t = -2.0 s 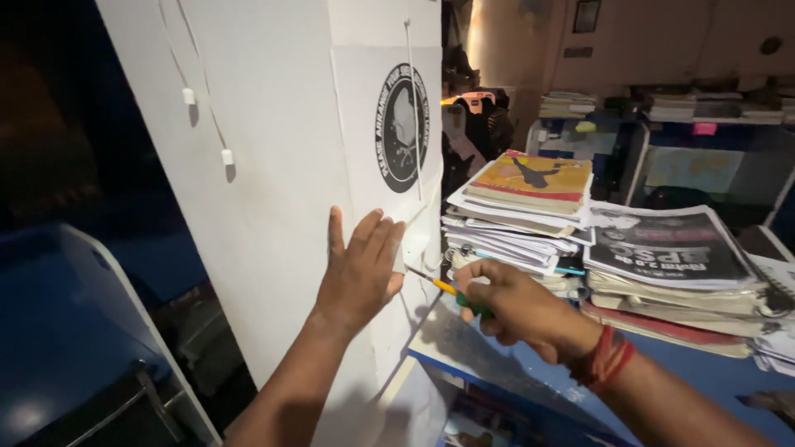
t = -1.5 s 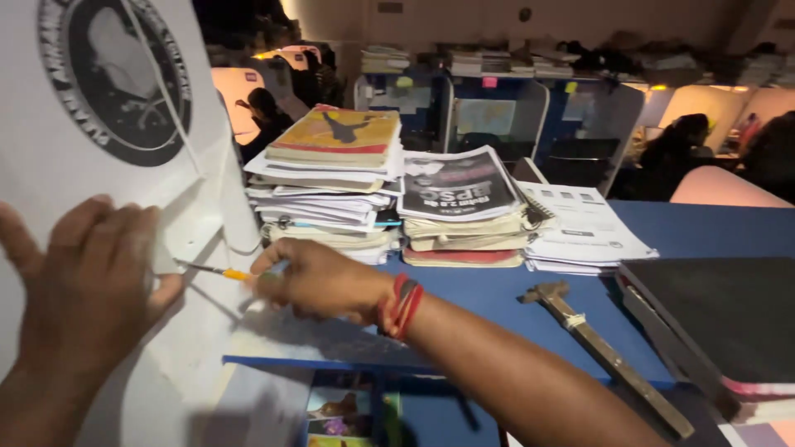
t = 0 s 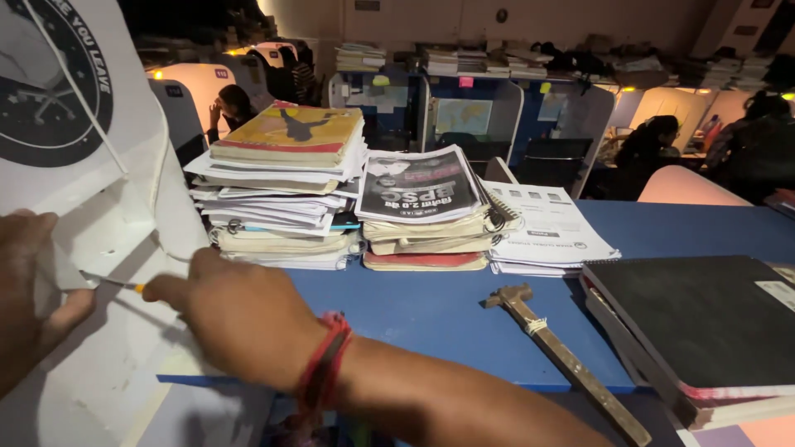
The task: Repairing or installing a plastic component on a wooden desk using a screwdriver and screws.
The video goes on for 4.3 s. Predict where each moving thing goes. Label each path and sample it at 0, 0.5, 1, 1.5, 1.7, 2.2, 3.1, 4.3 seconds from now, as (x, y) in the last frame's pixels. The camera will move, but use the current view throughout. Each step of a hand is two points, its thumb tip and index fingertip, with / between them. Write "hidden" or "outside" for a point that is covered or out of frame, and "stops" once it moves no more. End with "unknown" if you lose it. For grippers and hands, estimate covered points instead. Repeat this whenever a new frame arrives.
green and yellow screwdriver: (149, 291) (168, 279) (177, 281) (183, 283) (168, 281) (159, 283) (180, 293) (169, 284)
left hand: (84, 293)/(45, 225) (83, 291)/(47, 224) (80, 283)/(52, 221) (101, 295)/(60, 224) (102, 297)/(58, 220) (100, 295)/(62, 222) (87, 297)/(47, 227) (96, 304)/(56, 233)
right hand: (174, 333)/(164, 295) (200, 315)/(177, 270) (191, 310)/(187, 283) (192, 306)/(194, 286) (208, 299)/(184, 273) (197, 303)/(168, 273) (186, 309)/(195, 309) (203, 313)/(188, 293)

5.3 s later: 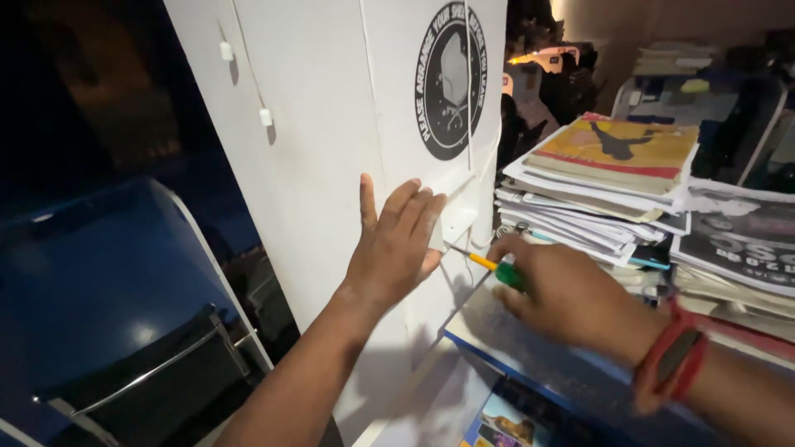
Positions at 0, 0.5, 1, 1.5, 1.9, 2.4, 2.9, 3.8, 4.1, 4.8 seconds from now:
green and yellow screwdriver: (492, 266) (495, 264) (491, 261) (487, 258) (490, 257) (484, 255) (484, 251) (485, 259) (482, 254) (491, 255)
right hand: (496, 293)/(500, 276) (504, 282)/(501, 271) (506, 268)/(502, 281) (492, 269)/(494, 267) (509, 270)/(508, 257) (510, 272)/(505, 257) (509, 281)/(500, 255) (493, 269)/(492, 276) (509, 280)/(494, 250) (504, 274)/(504, 272)

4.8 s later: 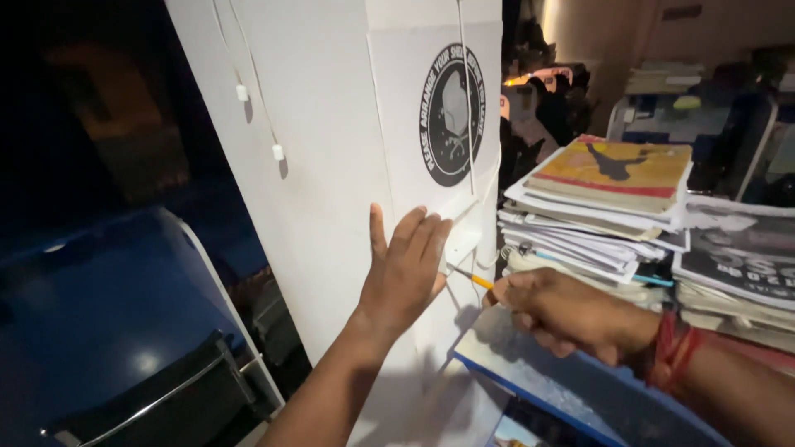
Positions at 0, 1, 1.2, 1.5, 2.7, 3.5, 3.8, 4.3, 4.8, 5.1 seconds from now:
green and yellow screwdriver: (492, 287) (490, 294) (486, 296) (496, 279) (482, 293) (522, 232) (523, 231) (521, 225) (521, 228) (528, 225)
left hand: (438, 277)/(443, 225) (436, 280)/(440, 226) (438, 280)/(444, 227) (439, 281)/(445, 228) (435, 276)/(443, 226) (443, 281)/(443, 228) (443, 283)/(443, 230) (450, 288)/(446, 236) stops
right hand: (504, 305)/(505, 303) (501, 301)/(508, 296) (495, 302)/(499, 310) (525, 313)/(499, 275) (487, 294)/(487, 318) (528, 246)/(525, 225) (530, 248)/(526, 225) (553, 246)/(526, 223) (542, 237)/(543, 232) (531, 233)/(533, 235)

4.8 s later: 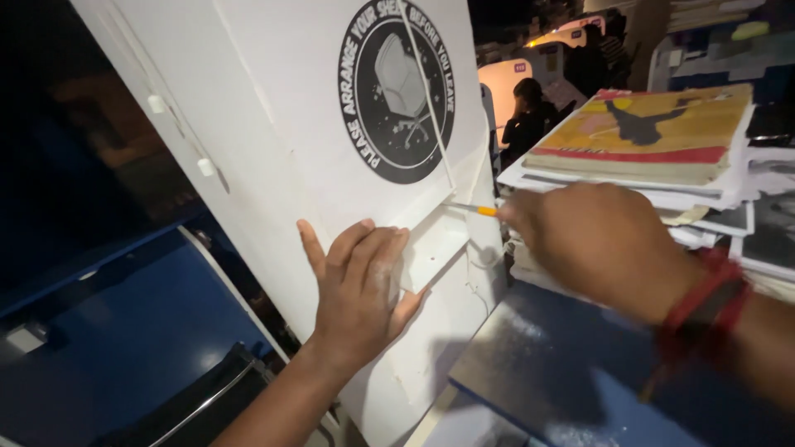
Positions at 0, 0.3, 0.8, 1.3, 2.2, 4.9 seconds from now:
green and yellow screwdriver: (502, 214) (507, 209) (497, 211) (506, 247) (501, 322) hidden
left hand: (424, 295)/(400, 234) (418, 295)/(397, 233) (407, 287)/(391, 231) (419, 305)/(390, 235) (383, 295)/(370, 233) (410, 309)/(437, 270)
right hand: (530, 223)/(532, 215) (510, 222)/(516, 222) (541, 236)/(501, 197) (497, 267)/(510, 280) (453, 329)/(456, 331) unknown

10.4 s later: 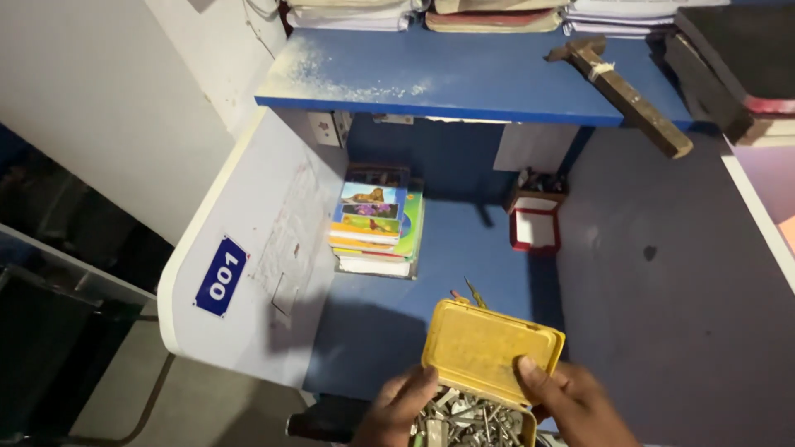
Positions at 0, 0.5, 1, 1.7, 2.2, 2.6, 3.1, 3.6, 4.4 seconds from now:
yellow hinged box of screws: (482, 391) (482, 404) (473, 392) (466, 386) (467, 383) (459, 386) (465, 386) (469, 387) (471, 361)
left hand: (434, 389)/(440, 362) (416, 380)/(436, 373) (416, 370)/(441, 373) (405, 363)/(430, 366) (410, 374)/(431, 377) (397, 370)/(425, 364) (404, 372)/(425, 369) (417, 384)/(431, 372) (421, 361)/(440, 356)
right hand: (521, 358)/(510, 379) (571, 408)/(566, 376) outside/(500, 446) (486, 430)/(477, 412) (440, 436)/(425, 416) (454, 431)/(450, 412) (448, 429)/(437, 407) (464, 422)/(456, 397) (422, 394)/(424, 368)

